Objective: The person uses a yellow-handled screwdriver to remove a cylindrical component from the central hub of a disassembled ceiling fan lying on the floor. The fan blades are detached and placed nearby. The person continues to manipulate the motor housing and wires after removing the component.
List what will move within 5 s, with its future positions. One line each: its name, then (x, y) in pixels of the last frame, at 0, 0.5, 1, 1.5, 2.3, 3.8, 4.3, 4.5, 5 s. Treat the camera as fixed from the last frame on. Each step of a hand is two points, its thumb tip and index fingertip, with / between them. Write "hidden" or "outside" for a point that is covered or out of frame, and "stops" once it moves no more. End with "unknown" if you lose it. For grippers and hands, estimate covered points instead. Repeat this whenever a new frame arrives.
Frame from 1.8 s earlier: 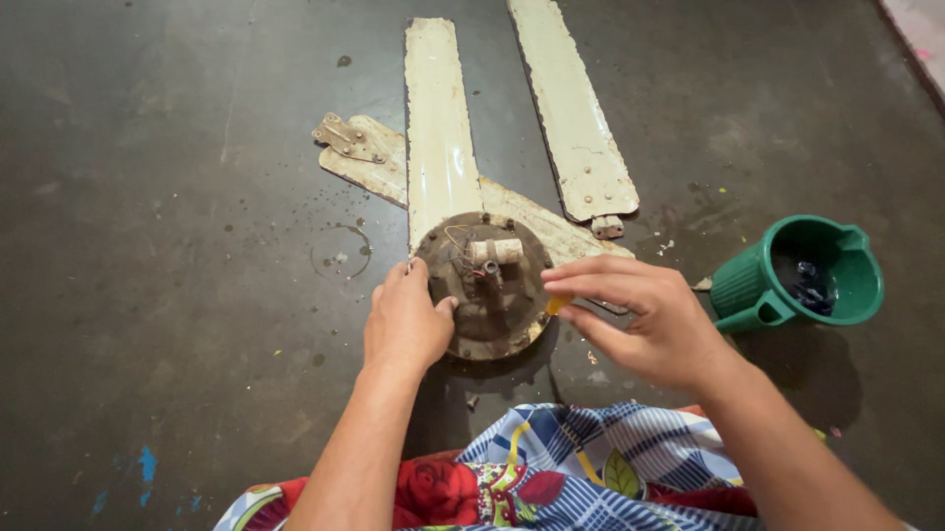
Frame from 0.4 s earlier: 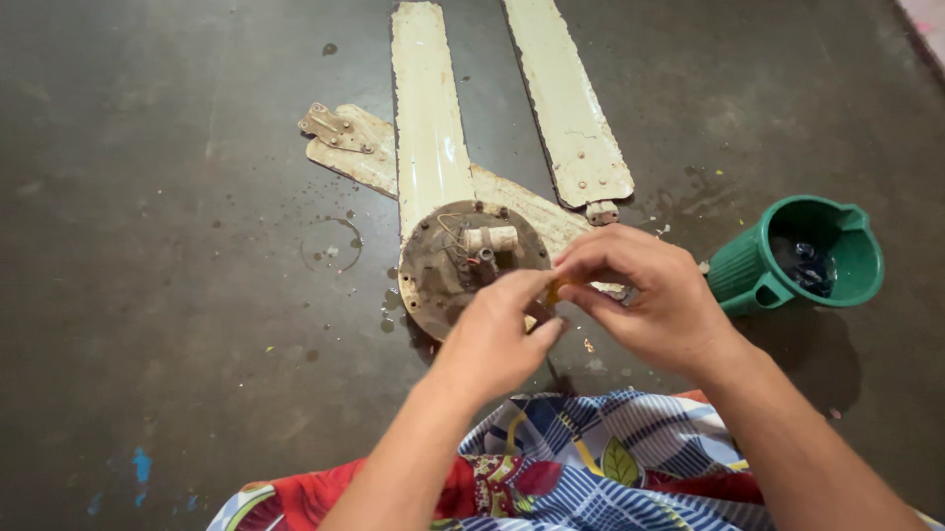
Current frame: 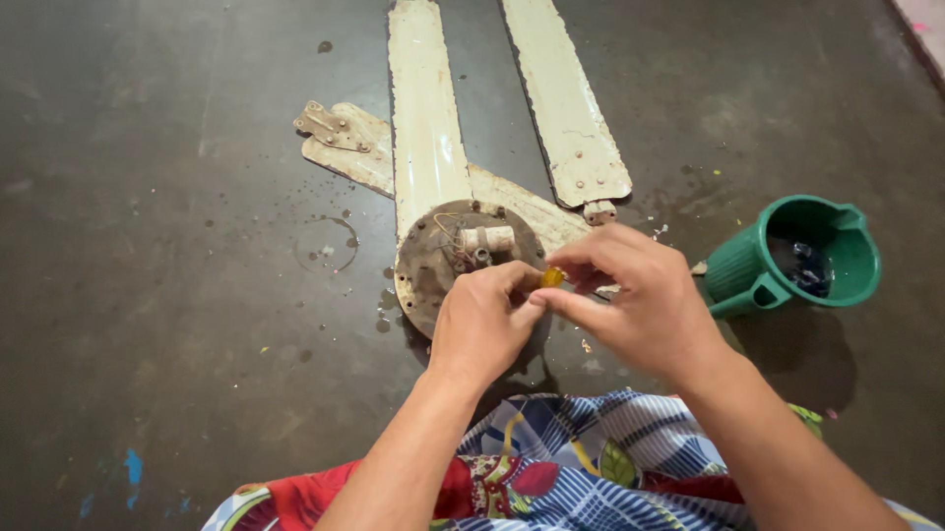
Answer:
yellow-handled screwdriver: (551, 279) (552, 279) (559, 274) (554, 282) (557, 293) (552, 297) (549, 306) (547, 309) (543, 297)
left hand: (546, 295)/(540, 279) (546, 297)/(549, 265) (550, 300)/(543, 280) (552, 297)/(552, 267) (547, 306)/(559, 275) (544, 315)/(541, 297) (544, 319)/(555, 298) (542, 317)/(536, 298) (543, 314)/(553, 281)
right hand: (548, 296)/(555, 262) (572, 284)/(554, 263) (553, 290)/(559, 270) (566, 295)/(555, 270) (584, 300)/(552, 284) (554, 318)/(546, 287) (574, 325)/(554, 324) (564, 328)/(545, 311) (569, 310)/(553, 298)

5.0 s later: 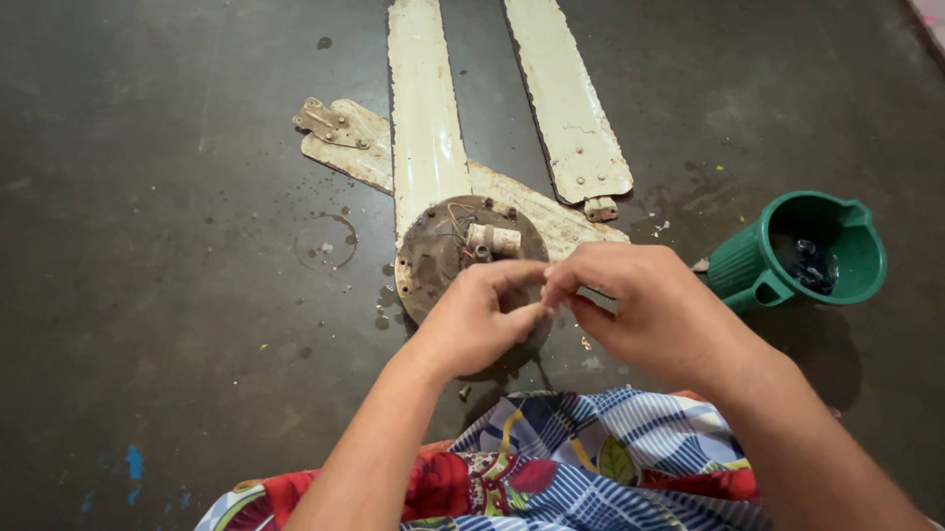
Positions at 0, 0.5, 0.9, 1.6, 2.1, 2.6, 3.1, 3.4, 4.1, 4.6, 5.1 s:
yellow-handled screwdriver: (542, 296) (538, 283) (535, 273) (545, 240) (556, 283) (555, 303) (547, 309) (554, 302) (545, 316) (544, 308) (536, 309)
left hand: (541, 313)/(552, 280) (550, 319)/(549, 281) (544, 300)/(510, 290) (524, 265)/(522, 255) (457, 224)/(437, 208) (462, 280)/(414, 247) (471, 272)/(417, 255) (470, 271)/(416, 252) (475, 274)/(415, 249) (483, 280)/(414, 248) (489, 281)/(407, 245)
right hand: (568, 309)/(551, 297) (555, 321)/(546, 312) (583, 288)/(564, 257) (548, 270)/(546, 260) (544, 292)/(556, 286) (536, 310)/(571, 307) (527, 317)/(559, 311) (532, 313)/(558, 302) (525, 330)/(546, 313) (529, 328)/(538, 309) (516, 324)/(537, 313)

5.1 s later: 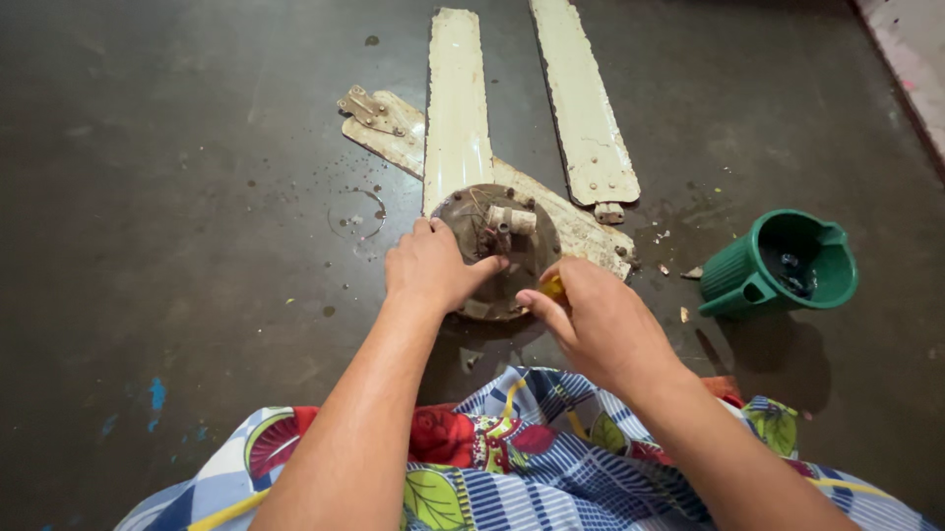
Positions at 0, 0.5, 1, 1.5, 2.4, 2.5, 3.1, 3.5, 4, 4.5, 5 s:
yellow-handled screwdriver: (549, 288) (532, 309) (555, 287) (539, 299) hidden hidden hidden (538, 287) (553, 283) (550, 279) (542, 281)
left hand: (504, 268)/(431, 231) (502, 275)/(429, 229) (499, 286)/(494, 265) (533, 309)/(536, 295) (533, 309)/(537, 301) (536, 305)/(532, 299) (534, 311)/(529, 286) (537, 318)/(525, 288) (539, 308)/(525, 289) (539, 312)/(527, 291) (542, 305)/(523, 277)
right hand: (531, 299)/(549, 292) (547, 324)/(539, 317) (537, 296)/(534, 248) (543, 286)/(562, 258) (547, 303)/(531, 290) (540, 302)/(533, 277) (529, 303)/(517, 278) (545, 304)/(529, 274) (547, 301)/(551, 276) (555, 298)/(557, 271) (539, 301)/(545, 269)

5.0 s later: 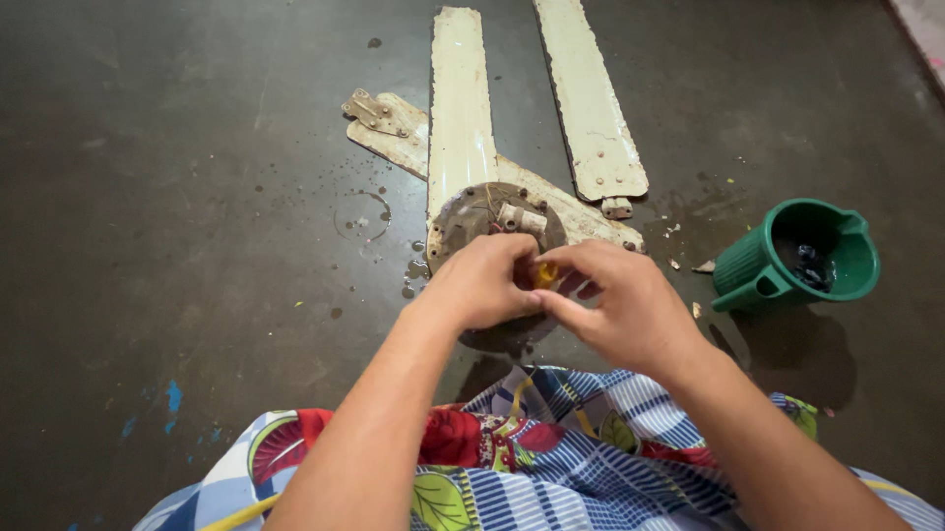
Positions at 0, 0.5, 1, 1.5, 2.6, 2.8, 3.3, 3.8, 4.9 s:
yellow-handled screwdriver: (543, 276) (537, 252) (602, 254) (584, 267) (590, 257) (590, 261) (658, 206) hidden (589, 262)
left hand: (545, 300)/(525, 272) (541, 273)/(522, 253) (405, 206)/(398, 214) (418, 199)/(423, 228) (430, 204)/(414, 243) (425, 198)/(421, 234) (446, 208)/(440, 237) (456, 224)/(444, 249) (464, 228)/(443, 249)
right hand: (539, 296)/(545, 263) (551, 268)/(551, 249) (618, 241)/(600, 261) (597, 256)/(573, 258) (604, 238)/(575, 227) (603, 243)/(570, 238) (667, 169)/(630, 222) (773, 50)/(787, 69) (584, 267)/(596, 252)

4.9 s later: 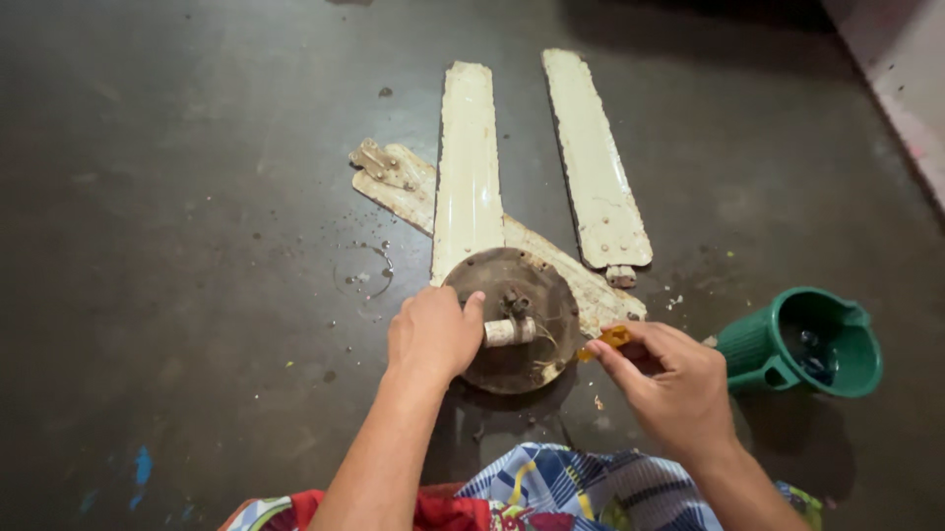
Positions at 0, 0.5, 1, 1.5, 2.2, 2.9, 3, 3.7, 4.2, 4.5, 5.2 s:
yellow-handled screwdriver: (604, 342) (595, 343) (588, 348) (587, 345) (580, 356) (576, 359) (578, 353) (593, 330) (597, 344) (593, 348) (585, 356)
round fan motor housing: (508, 320) (508, 318) (510, 320) (513, 320) (535, 352) (515, 322) stops
left hand: (476, 295)/(451, 312) (480, 298)/(452, 314) (482, 300)/(454, 315) (483, 291)/(455, 295) (480, 350)/(474, 320) (534, 317)/(543, 280) (538, 341)/(553, 305) (569, 353)/(570, 329) (572, 363)/(575, 341) (586, 366)/(592, 334) (575, 372)/(572, 344)
right hand: (598, 348)/(610, 332) (591, 351)/(598, 329) (591, 363)/(587, 331) (582, 361)/(579, 328) (591, 343)/(578, 314) (589, 365)/(573, 347) (598, 355)/(579, 337) (586, 343)/(591, 322) (588, 363)/(592, 323) (598, 356)/(600, 340) (590, 375)/(584, 353)

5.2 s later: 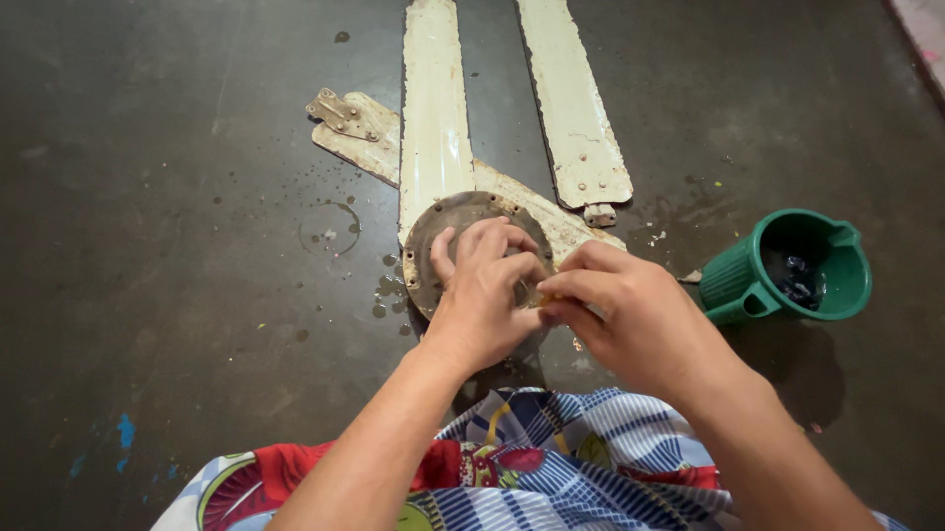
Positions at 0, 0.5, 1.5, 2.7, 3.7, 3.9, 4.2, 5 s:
yellow-handled screwdriver: (546, 298) (566, 282) (558, 296) (564, 289) (558, 289) (557, 289) (555, 283) (549, 265)
left hand: (548, 317)/(543, 288) (544, 308)/(545, 288) (549, 315)/(557, 274) (542, 308)/(546, 284) (538, 313)/(551, 277) (542, 309)/(537, 288) (541, 318)/(549, 283) (544, 299)/(528, 274)
right hand: (552, 318)/(546, 295) (559, 302)/(573, 283) (565, 306)/(567, 296) (556, 308)/(561, 280) (567, 312)/(546, 307) (553, 309)/(563, 287) (561, 314)/(545, 304) (553, 288)/(553, 253)

